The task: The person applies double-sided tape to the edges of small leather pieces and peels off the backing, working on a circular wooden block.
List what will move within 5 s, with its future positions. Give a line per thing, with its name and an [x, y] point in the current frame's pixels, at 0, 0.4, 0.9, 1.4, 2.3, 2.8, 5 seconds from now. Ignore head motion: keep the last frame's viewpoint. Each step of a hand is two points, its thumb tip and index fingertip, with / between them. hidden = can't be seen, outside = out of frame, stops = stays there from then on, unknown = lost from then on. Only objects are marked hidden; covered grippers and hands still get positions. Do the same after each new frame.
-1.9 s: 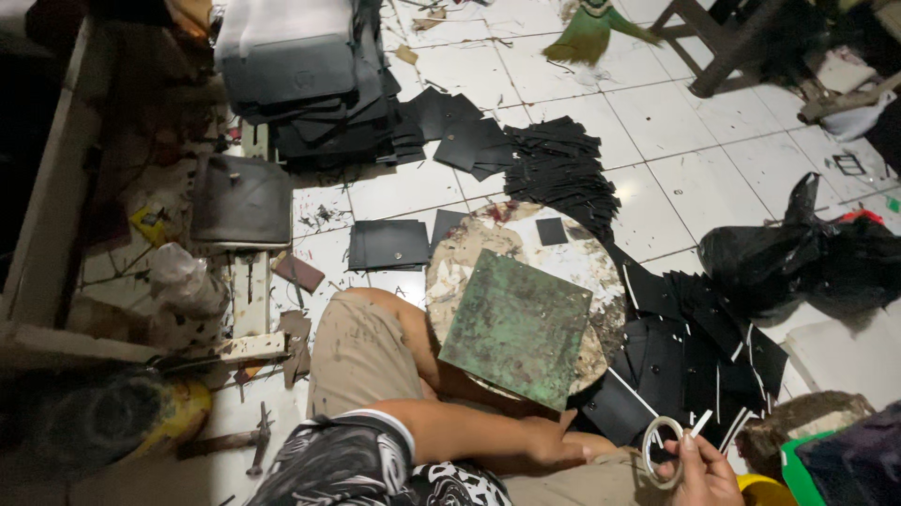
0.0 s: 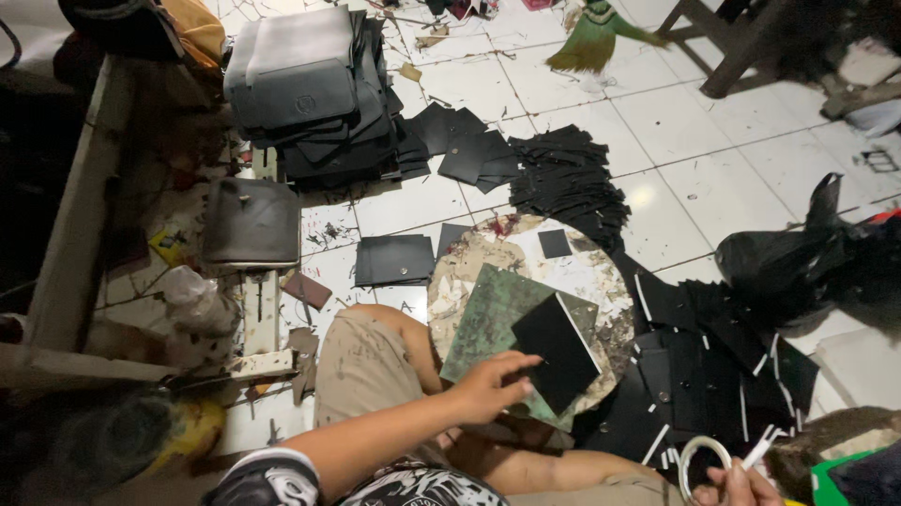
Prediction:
roll of white double-sided tape: [705, 471] [648, 433] [629, 453] [588, 470] [587, 476] [561, 478] outside
black leather piece with snap: [556, 351] [528, 351] [534, 363] [534, 375] [546, 384] [550, 406] [686, 359]
left hand: [528, 386]/[540, 360] [508, 403]/[515, 369] [510, 420]/[517, 356] [503, 415]/[513, 372] [504, 434]/[514, 390] [540, 401]/[546, 366] [400, 307]/[390, 296]
right hand: [736, 464]/[712, 472] [666, 425]/[668, 422] [649, 433]/[648, 429] [602, 427]/[596, 427] [577, 438]/[593, 440] [562, 439]/[575, 441] [716, 495]/[770, 490]

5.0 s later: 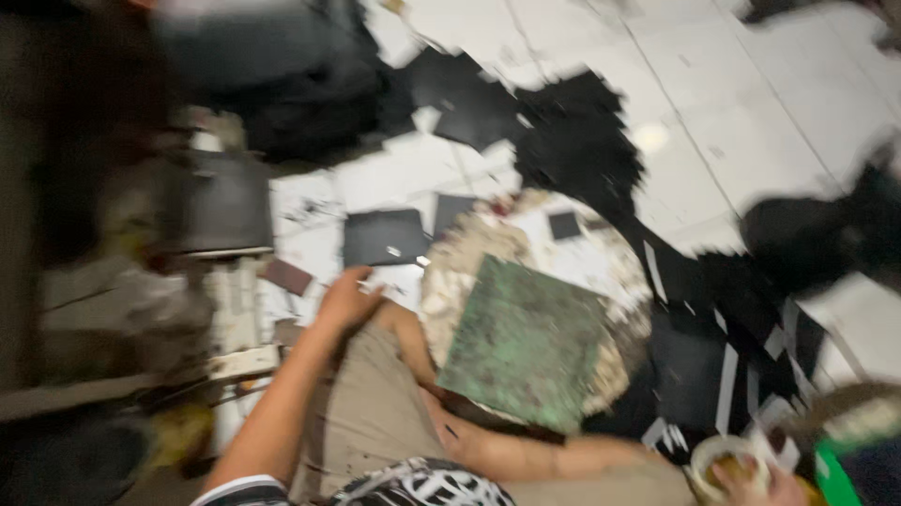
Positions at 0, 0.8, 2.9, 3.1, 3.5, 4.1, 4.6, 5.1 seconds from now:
roll of white double-sided tape: [729, 471] [587, 355] hidden [624, 365] [604, 406] [602, 412] [592, 420] [616, 432]
black leather piece with snap: [384, 236] [384, 236] [357, 218] [391, 190] [559, 431] [559, 431] [548, 380] [532, 390]
left hand: [383, 284]/[372, 271] [538, 336]/[535, 361] [333, 197]/[325, 193] [349, 196]/[348, 182] [445, 306]/[509, 270] [610, 385]/[671, 366] [519, 402]/[532, 342] [516, 426]/[520, 357]
right hand: [713, 460]/[768, 456] [579, 354]/[638, 338] unknown

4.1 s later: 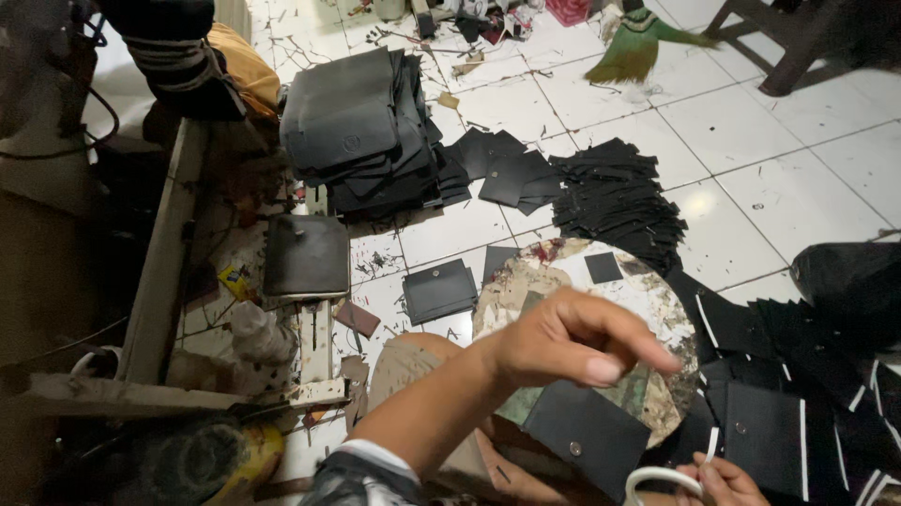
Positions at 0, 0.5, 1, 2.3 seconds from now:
roll of white double-sided tape: [663, 488] [649, 491] [671, 496] [596, 453]
left hand: [615, 380]/[662, 365] [566, 453]/[577, 395] [564, 479]/[566, 409] [557, 479]/[553, 405]
right hand: [702, 470]/[692, 459] [672, 452]/[665, 447] [659, 443]/[655, 449] [566, 406]/[575, 419]

